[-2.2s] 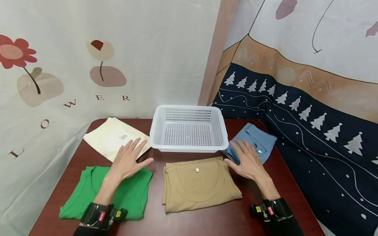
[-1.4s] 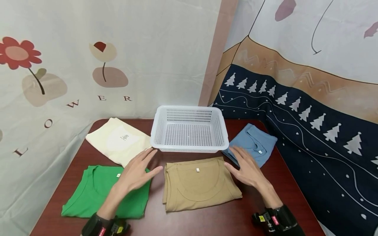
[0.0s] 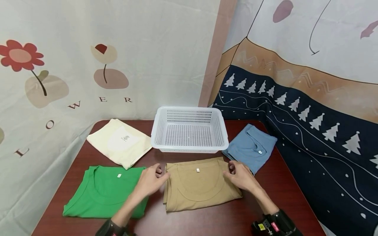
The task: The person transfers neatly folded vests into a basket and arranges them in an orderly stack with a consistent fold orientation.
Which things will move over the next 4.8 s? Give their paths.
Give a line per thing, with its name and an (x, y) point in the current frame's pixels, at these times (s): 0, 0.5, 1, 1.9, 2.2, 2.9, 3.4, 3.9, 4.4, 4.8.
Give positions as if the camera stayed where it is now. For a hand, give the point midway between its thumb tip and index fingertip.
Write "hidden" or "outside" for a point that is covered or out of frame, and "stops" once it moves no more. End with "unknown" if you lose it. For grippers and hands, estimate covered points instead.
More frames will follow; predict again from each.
folded tan vest: (200, 184) (200, 184) (200, 184) (200, 184) (200, 184) (197, 182) (196, 176) (195, 167) (194, 156) (193, 147)
left hand: (165, 170) (168, 172) (173, 179) (174, 180) (173, 179) (168, 177) (166, 170) (165, 159) (163, 147) (164, 138)
right hand: (228, 169) (229, 169) (225, 173) (223, 173) (225, 175) (223, 175) (224, 167) (223, 158) (222, 147) (223, 139)

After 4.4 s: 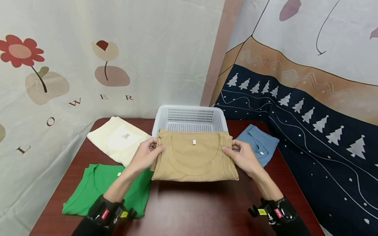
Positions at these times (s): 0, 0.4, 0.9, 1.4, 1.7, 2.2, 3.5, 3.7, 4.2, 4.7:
folded tan vest: (195, 156) (195, 147) (194, 136) (193, 129) (193, 127) (193, 125) (190, 130) (190, 131) stops
left hand: (164, 147) (165, 138) (166, 127) (166, 119) (167, 116) (168, 114) (167, 119) (168, 121) (170, 125) (170, 127)
right hand: (224, 148) (225, 140) (224, 131) (222, 122) (221, 120) (220, 119) (216, 123) (215, 124) (212, 127) (213, 129)

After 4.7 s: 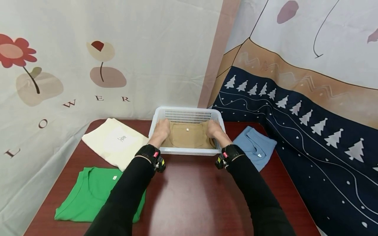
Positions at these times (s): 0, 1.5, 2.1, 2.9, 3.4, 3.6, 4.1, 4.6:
left hand: (167, 129) (179, 123) (182, 125) (173, 132) (163, 140) (157, 144) (140, 151) (124, 157)
right hand: (211, 131) (203, 123) (201, 126) (196, 135) (188, 144) (185, 148) (173, 160) (160, 175)

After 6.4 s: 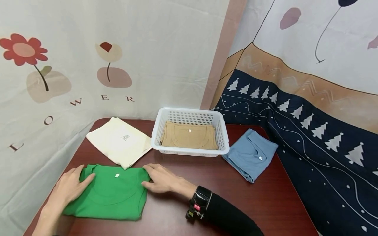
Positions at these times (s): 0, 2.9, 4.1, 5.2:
folded green vest: (109, 192) (109, 193) (129, 188) (162, 177)
left hand: (86, 169) (86, 179) (105, 175) (137, 162)
right hand: (143, 175) (136, 187) (158, 179) (191, 169)

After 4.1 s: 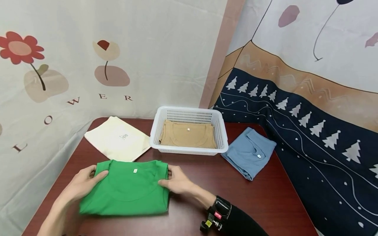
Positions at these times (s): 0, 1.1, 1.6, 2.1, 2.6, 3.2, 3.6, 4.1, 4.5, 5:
folded green vest: (128, 187) (161, 176) (172, 169) (180, 159) (184, 148) (188, 137) (189, 129) stops
left hand: (104, 174) (136, 161) (146, 152) (155, 141) (159, 133) (165, 124) (167, 117) stops
right hand: (157, 178) (190, 168) (202, 162) (211, 153) (214, 141) (216, 129) (215, 121) (214, 117) (212, 119) (215, 122)

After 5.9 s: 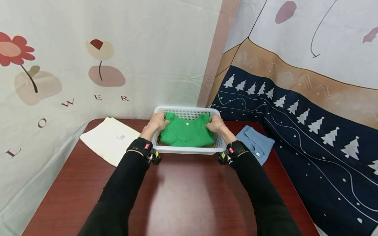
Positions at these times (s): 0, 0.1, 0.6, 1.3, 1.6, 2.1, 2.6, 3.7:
left hand: (167, 122) (168, 121) (167, 122) (164, 126) (164, 129) (164, 130) (169, 123) (176, 121)
right hand: (211, 125) (211, 125) (211, 126) (210, 129) (210, 130) (209, 132) (205, 130) (201, 122)

